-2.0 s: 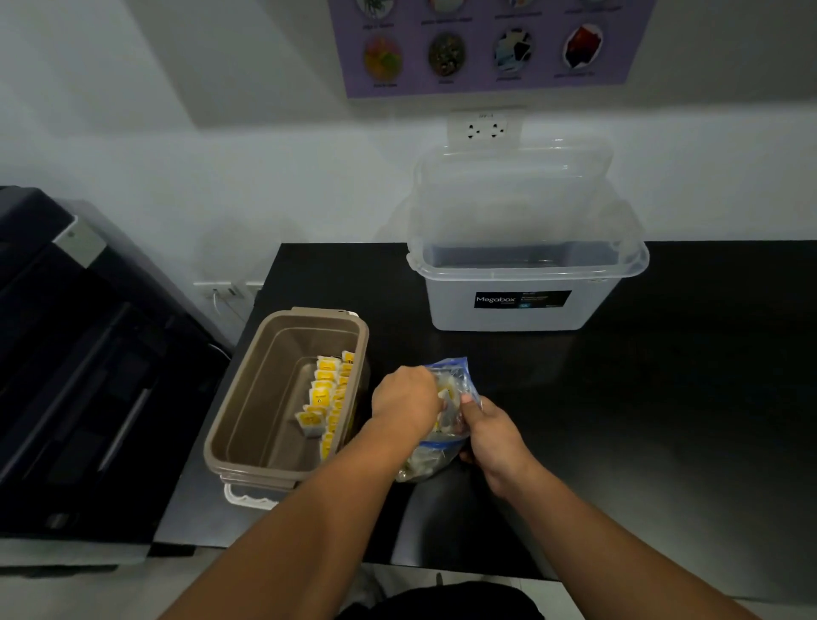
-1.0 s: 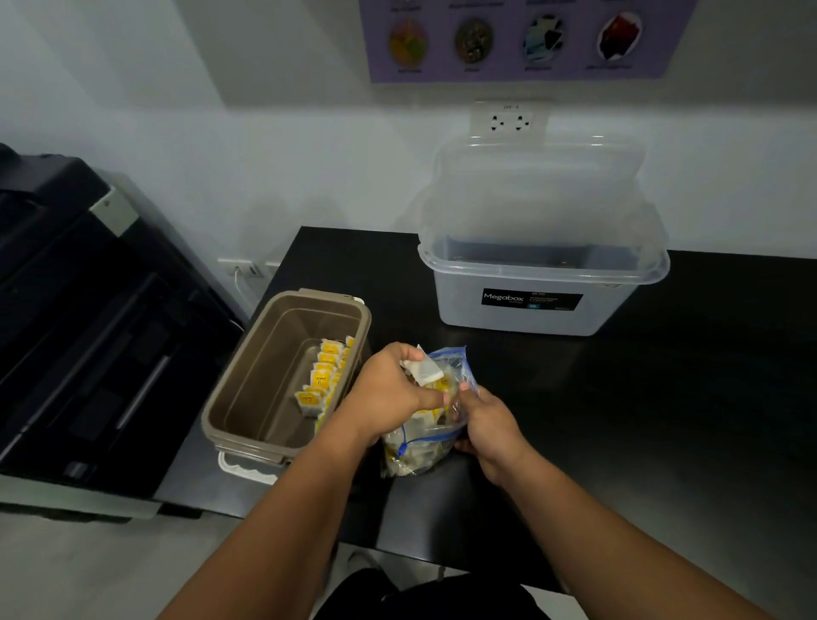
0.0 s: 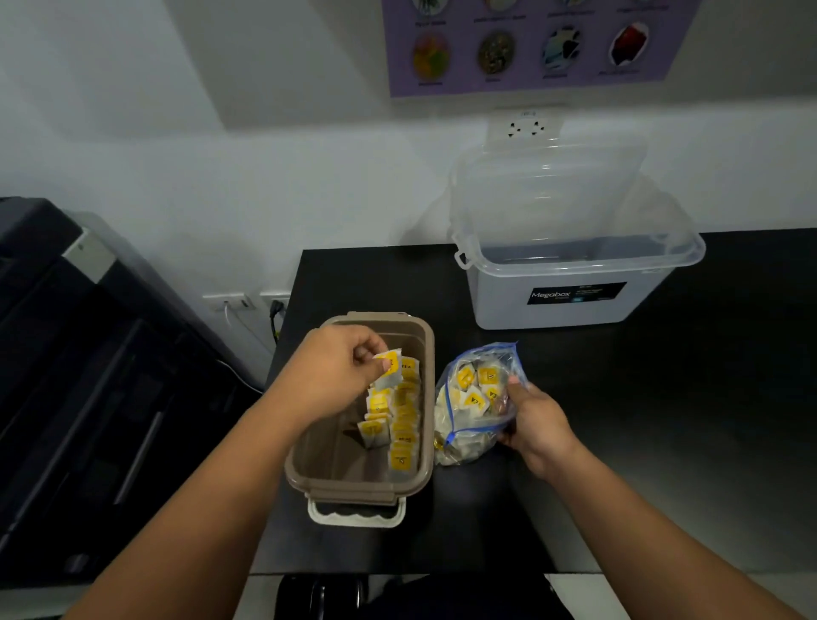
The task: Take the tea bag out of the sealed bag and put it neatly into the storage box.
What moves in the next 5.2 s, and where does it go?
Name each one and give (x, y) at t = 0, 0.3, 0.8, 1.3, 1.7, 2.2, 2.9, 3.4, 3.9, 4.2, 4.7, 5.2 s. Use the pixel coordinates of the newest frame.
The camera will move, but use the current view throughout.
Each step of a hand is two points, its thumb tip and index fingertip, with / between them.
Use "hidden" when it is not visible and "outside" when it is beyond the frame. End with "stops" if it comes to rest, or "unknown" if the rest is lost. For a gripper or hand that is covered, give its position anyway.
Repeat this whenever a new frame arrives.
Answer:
clear zip bag with blue seal: (476, 403) (480, 406) (480, 409) (481, 412) (486, 427) (506, 437) (504, 430) (492, 417) (481, 414) (482, 414) (485, 415) (489, 418)
white tea bag with yellow tag: (388, 367) (373, 420) (377, 438) (374, 441) (378, 441) (383, 440) (383, 440) (383, 440) hidden hidden hidden hidden
white tea bag with yellow tag: hidden hidden hidden hidden hidden hidden (505, 399) (437, 356) (371, 437) (373, 444) (376, 448) (373, 452)
left hand: (391, 362)/(388, 361) (373, 413)/(376, 414) (366, 421)/(369, 416) (371, 424)/(372, 416) (487, 382)/(488, 378) (499, 434)/(488, 416) (504, 405)/(510, 381) (446, 357)/(447, 331) (365, 444)/(381, 418) (362, 447)/(382, 429) (369, 450)/(380, 431) (458, 379)/(461, 369)
right hand: (510, 377)/(491, 380) (515, 384)/(496, 385) (516, 391)/(498, 390) (514, 397)/(498, 395) (520, 404)/(502, 402) (529, 406)/(510, 405) (535, 397)/(514, 395) (524, 386)/(505, 387) (513, 382)/(495, 383) (514, 382)/(495, 384) (515, 386)/(501, 394) (513, 422)/(503, 413)

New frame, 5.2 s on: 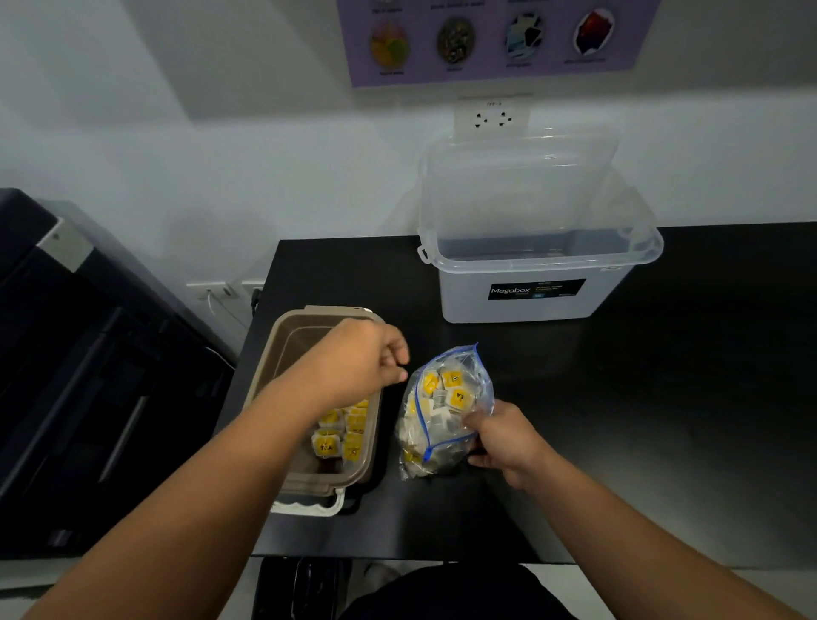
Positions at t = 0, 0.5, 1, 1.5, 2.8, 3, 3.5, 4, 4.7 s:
clear zip bag with blue seal: (442, 412) (456, 415) (466, 417) (465, 421) (452, 422) (453, 423) (459, 423) (451, 420) (430, 406)
white tea bag with yellow tag: hidden hidden hidden (474, 404) (457, 396) (459, 399) (467, 397) (459, 387) (328, 399)
left hand: (402, 375)/(404, 366) (444, 397)/(438, 387) (456, 400)/(441, 392) (474, 406)/(464, 400) (444, 392)/(454, 378) (440, 395)/(453, 380) (463, 393)/(451, 394) (452, 386)/(452, 383) (319, 395)/(323, 390)
right hand: (464, 416)/(456, 407) (474, 421)/(463, 409) (480, 417)/(471, 407) (489, 410)/(479, 405) (473, 407)/(464, 404) (472, 413)/(464, 405) (471, 420)/(464, 408) (476, 397)/(464, 402) (448, 401)/(455, 396)

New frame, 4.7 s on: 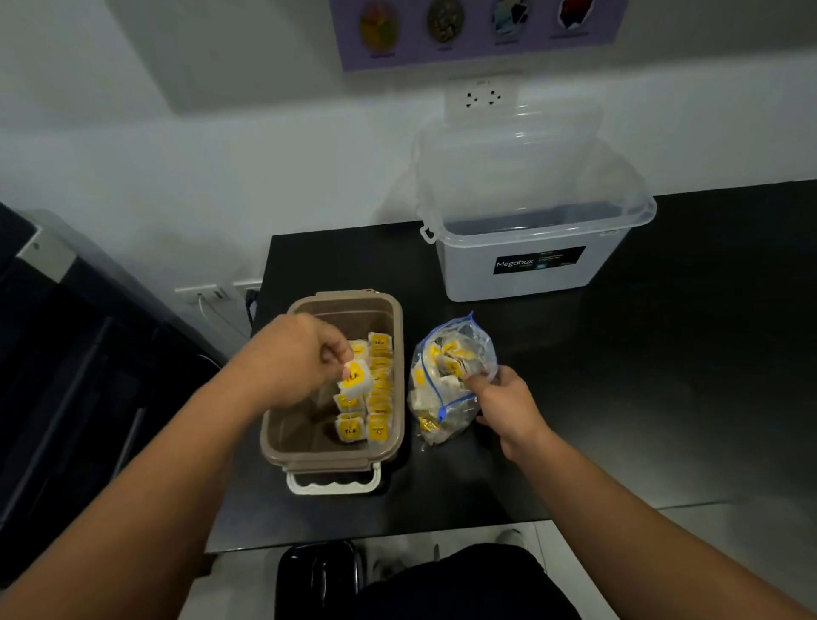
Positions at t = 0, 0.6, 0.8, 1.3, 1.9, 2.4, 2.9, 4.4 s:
clear zip bag with blue seal: (449, 380) (452, 380) (455, 380) (459, 394) (481, 401) (487, 392) (477, 383) (457, 390)
white tea bag with yellow tag: (355, 377) (349, 432) stops
white tea bag with yellow tag: hidden hidden hidden hidden hidden hidden (464, 334) (351, 447)
left hand: (346, 374)/(351, 368) (338, 406)/(340, 409) (339, 408)/(344, 409) (345, 415)/(343, 411) (475, 370)/(478, 368) (490, 364)/(487, 366) (458, 325)/(464, 320) (339, 427)/(335, 427)
right hand: (467, 373)/(472, 369) (458, 389)/(465, 411) (462, 404)/(460, 403) (488, 406)/(478, 389) (499, 365)/(494, 380) (501, 357)/(496, 372) (498, 345)/(490, 361) (488, 367)/(477, 378)

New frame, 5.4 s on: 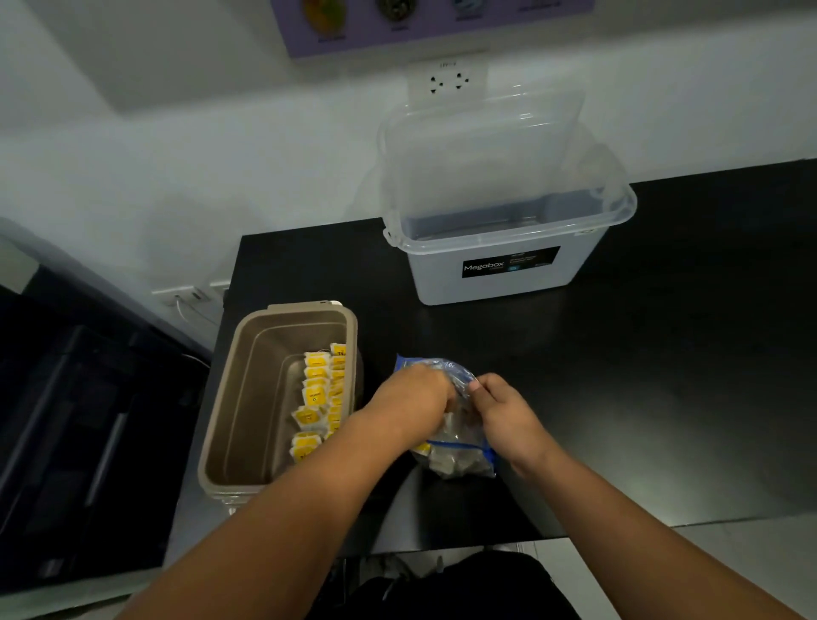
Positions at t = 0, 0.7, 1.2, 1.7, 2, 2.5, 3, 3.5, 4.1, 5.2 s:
clear zip bag with blue seal: (454, 424) (463, 421) (463, 416) (440, 404) (430, 402) (420, 403) (418, 402) (417, 403) (445, 413) (462, 416)
white tea bag with yellow tag: hidden (457, 406) (420, 372) (376, 332) (311, 347) (306, 353) (301, 358) (297, 363) stops
left hand: (439, 414)/(445, 410) (448, 396)/(459, 387) (461, 406)/(465, 394) (368, 332)/(371, 314) (296, 356)/(309, 338) (279, 348)/(280, 342) (291, 347)/(295, 345) (292, 337)/(290, 339) (437, 416)/(425, 401) (451, 384)/(453, 387)
right hand: (470, 380)/(460, 396) (474, 375)/(465, 390) (476, 372)/(467, 388) (467, 365)/(457, 378) (458, 366)/(448, 379) (450, 369)/(439, 380) (451, 369)/(438, 379) (450, 371)/(439, 382) (462, 378)/(452, 391) (474, 374)/(468, 390)

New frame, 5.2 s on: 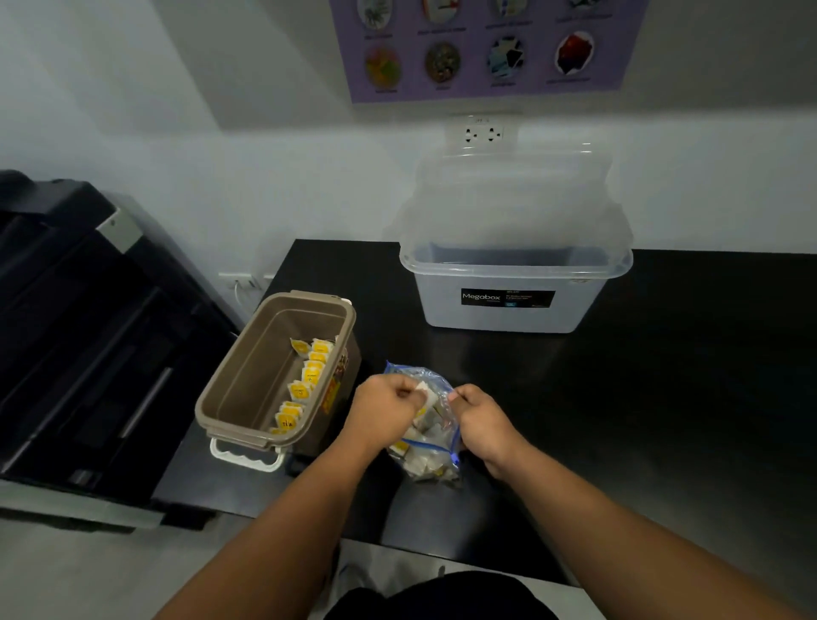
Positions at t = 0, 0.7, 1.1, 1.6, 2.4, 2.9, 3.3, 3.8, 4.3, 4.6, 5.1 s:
clear zip bag with blue seal: (428, 427) (415, 420) (402, 408) (394, 403) (384, 405) (406, 416) (423, 415) (417, 409) (424, 408) (425, 406) (415, 396)
white tea bag with yellow tag: (424, 399) (390, 365) (305, 333) (284, 363) (296, 360) stops
white tea bag with yellow tag: hidden hidden hidden hidden hidden hidden hidden hidden (430, 386) (430, 389) (370, 333)
left hand: (421, 394)/(422, 397) (396, 345)/(397, 354) (302, 328)/(311, 326) (288, 343)/(304, 325) (294, 347)/(304, 336) (394, 379)/(400, 377) (428, 410)/(440, 399) (427, 414)/(429, 411) (416, 387)/(422, 385) (440, 397)/(435, 379) (380, 337)/(385, 327)
right hand: (447, 391)/(440, 405) (445, 388)/(434, 398) (437, 385)/(426, 393) (428, 384)/(416, 393) (399, 398)/(415, 401) (427, 420)/(419, 415) (445, 410)/(437, 405) (436, 415)/(430, 383) (444, 390)/(442, 380) (443, 392)/(440, 379) (439, 386)/(436, 378)

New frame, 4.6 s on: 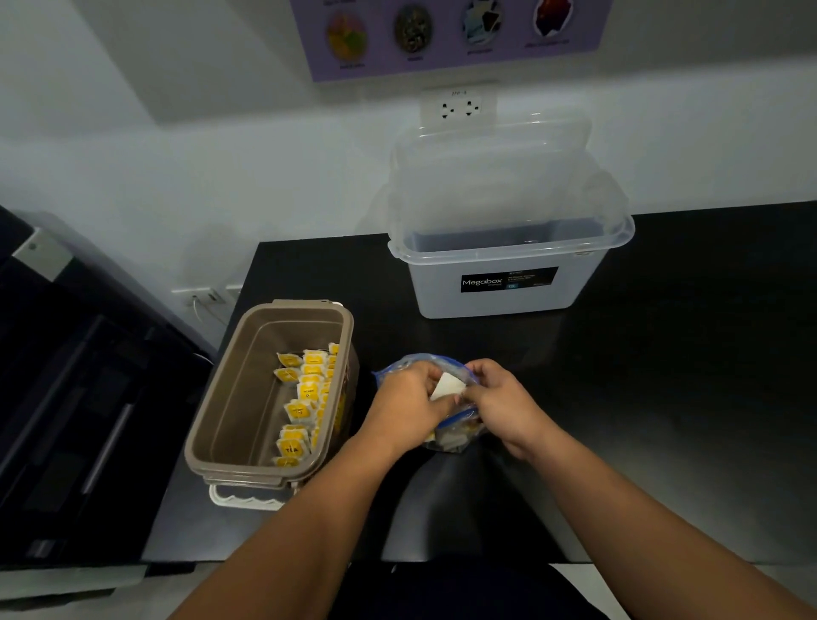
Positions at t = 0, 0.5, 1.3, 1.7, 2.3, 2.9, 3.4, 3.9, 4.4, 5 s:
clear zip bag with blue seal: (443, 405) (430, 397) (415, 396) (414, 395) (415, 395) (432, 404) (437, 407) (439, 404) (439, 399) (413, 379)
white tea bag with yellow tag: (448, 387) (381, 337) (288, 379) (288, 378) (289, 377) (286, 380) (286, 380) (286, 380) (286, 380) hidden
white tea bag with yellow tag: hidden hidden hidden hidden hidden hidden hidden (438, 402) (438, 374) (348, 331)
left hand: (460, 394)/(450, 375) (391, 340)/(393, 328) (276, 365)/(275, 359) (289, 368)/(286, 367) (277, 367)/(275, 368) (428, 384)/(431, 386) (429, 406)/(427, 394) (432, 404)/(442, 387) (437, 376)/(428, 364) (355, 362)/(349, 330)
right hand: (460, 388)/(454, 374) (455, 382)/(449, 374) (443, 382)/(439, 372) (441, 380)/(438, 369) (441, 381)/(438, 372) (452, 382)/(447, 383) (461, 380)/(455, 393) (467, 391)/(460, 385) (464, 364)/(450, 369) (453, 360)/(444, 362)

